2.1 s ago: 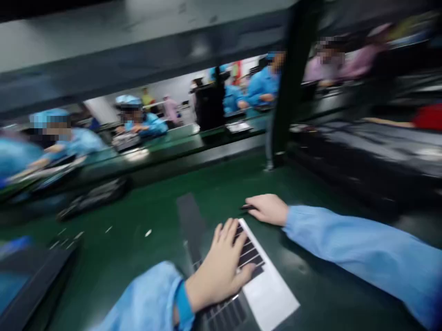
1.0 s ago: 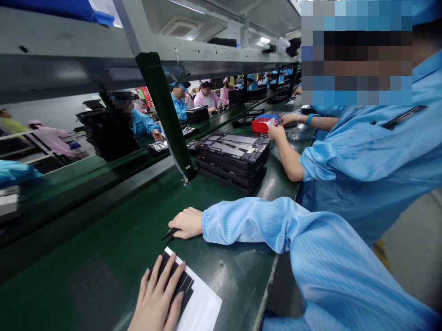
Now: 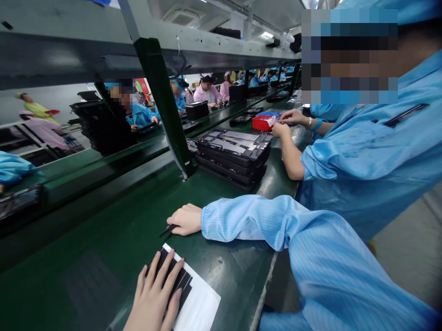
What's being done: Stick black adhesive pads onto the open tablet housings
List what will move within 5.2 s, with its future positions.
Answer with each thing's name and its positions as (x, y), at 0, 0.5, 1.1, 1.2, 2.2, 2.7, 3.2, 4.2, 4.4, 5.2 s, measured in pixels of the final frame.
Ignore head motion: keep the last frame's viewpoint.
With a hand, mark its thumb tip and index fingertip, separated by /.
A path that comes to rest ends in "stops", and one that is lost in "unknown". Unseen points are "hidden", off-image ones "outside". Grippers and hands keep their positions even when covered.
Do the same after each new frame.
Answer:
black tweezers: (168, 229) (169, 227) (168, 229) (168, 229) (176, 220) hidden hidden (243, 272) (216, 253) (177, 243)
open tablet housing: hidden hidden (176, 154) (176, 154) (176, 154) hidden hidden (168, 267) stops
left hand: (175, 286)/(184, 259) (175, 287)/(184, 259) (176, 286)/(185, 259) (176, 286)/(184, 259) (178, 294)/(184, 263) (177, 300)/(181, 269) (180, 285)/(182, 258) (167, 314)/(159, 294) (167, 311)/(160, 296) (168, 306)/(158, 295)

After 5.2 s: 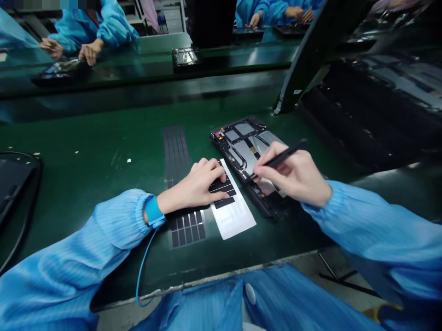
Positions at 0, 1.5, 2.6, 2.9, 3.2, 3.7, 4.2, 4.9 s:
black tweezers: (278, 159) (269, 158) (185, 148) (185, 148) (243, 120) (233, 132) (233, 133) (236, 129)
thin black adhesive pad: hidden hidden (180, 164) (180, 167) (239, 159) (232, 166) (234, 172) (236, 168)
left hand: (230, 195)/(224, 184) (226, 186)/(233, 184) (177, 168)/(177, 158) (176, 167)/(176, 158) (199, 154)/(193, 156) (230, 183)/(223, 184) (230, 186)/(228, 189) (227, 185)/(232, 190)
right hand: (252, 172)/(258, 172) (248, 163)/(254, 167) (173, 156)/(183, 155) (170, 152)/(182, 153) (225, 128)/(234, 134) (228, 141)/(231, 147) (228, 140)/(226, 145) (229, 138)/(227, 140)

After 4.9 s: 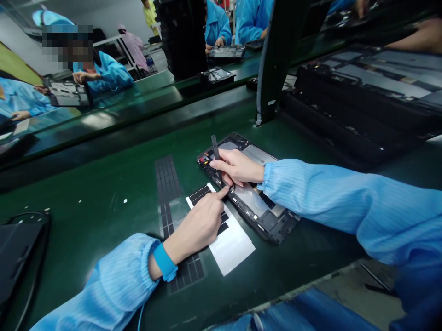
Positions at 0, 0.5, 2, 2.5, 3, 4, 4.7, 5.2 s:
black tweezers: (217, 154) (219, 154) (250, 133) (253, 142) (270, 158) hidden hidden (270, 180)
open tablet housing: (249, 188) (249, 188) (124, 135) (62, 167) stops
open tablet housing: hidden hidden (243, 93) (243, 93) (243, 93) (227, 102) (221, 103) (230, 153)
left hand: (219, 212)/(224, 217) (214, 217)/(224, 220) (121, 132)/(123, 134) (186, 138)/(186, 137) (218, 224)/(217, 201) (223, 224)/(224, 201) stops
right hand: (212, 164)/(211, 165) (211, 161)/(213, 164) (245, 137)/(255, 146) (248, 147)/(256, 158) (263, 160)/(264, 167) (226, 103)/(225, 107) (219, 104)/(215, 110) (253, 175)/(261, 185)

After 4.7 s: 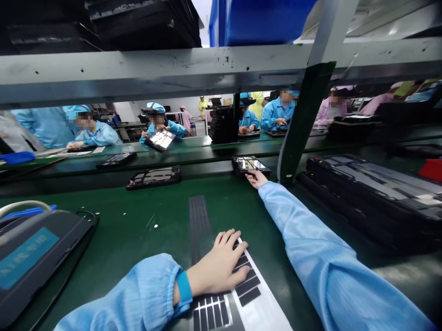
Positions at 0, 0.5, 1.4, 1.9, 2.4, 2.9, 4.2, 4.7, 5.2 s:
black tweezers: hidden (293, 234) (270, 259) (269, 259) (280, 225) (277, 225) (287, 223) (237, 245) (228, 253)
open tablet housing: (250, 166) (258, 204) (270, 235) stops
long black adhesive pad: hidden (250, 296) (250, 296) (244, 282) (257, 240) (256, 240) (260, 244) hidden hidden
left hand: (248, 270)/(249, 247) (249, 268)/(248, 247) (245, 275)/(243, 264) (247, 275)/(244, 264) (245, 253)/(244, 248) (243, 254)/(246, 251) (243, 258)/(251, 261) (214, 261)/(209, 260) (214, 277)/(210, 263)
right hand: (249, 167)/(245, 170) (277, 226)/(285, 238) (258, 275)/(256, 270) (258, 272)/(262, 272) (262, 228)/(273, 234) (262, 229)/(269, 234) (268, 224)/(276, 231) (228, 257)/(232, 256) (216, 265)/(218, 267)

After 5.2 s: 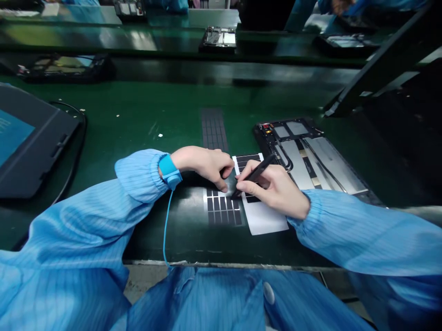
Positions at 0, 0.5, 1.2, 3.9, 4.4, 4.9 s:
black tweezers: (253, 175) (269, 162) (294, 131) hidden hidden hidden
open tablet housing: (309, 158) (309, 158) (309, 158) (318, 104) (206, 72) (135, 52)
small black adhesive pad: (229, 202) (234, 193) (282, 165) hidden hidden hidden
left hand: (227, 192)/(223, 179) (227, 192)/(222, 178) (268, 185)/(271, 180) (286, 95)/(273, 113) unknown
right hand: (236, 184)/(238, 186) (253, 168)/(255, 170) (285, 133)/(284, 142) unknown

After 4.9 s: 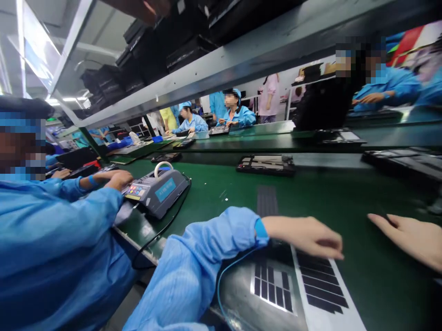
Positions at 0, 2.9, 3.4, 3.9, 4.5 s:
open tablet housing: (407, 165) (407, 165) (407, 165) (407, 165) (335, 163)

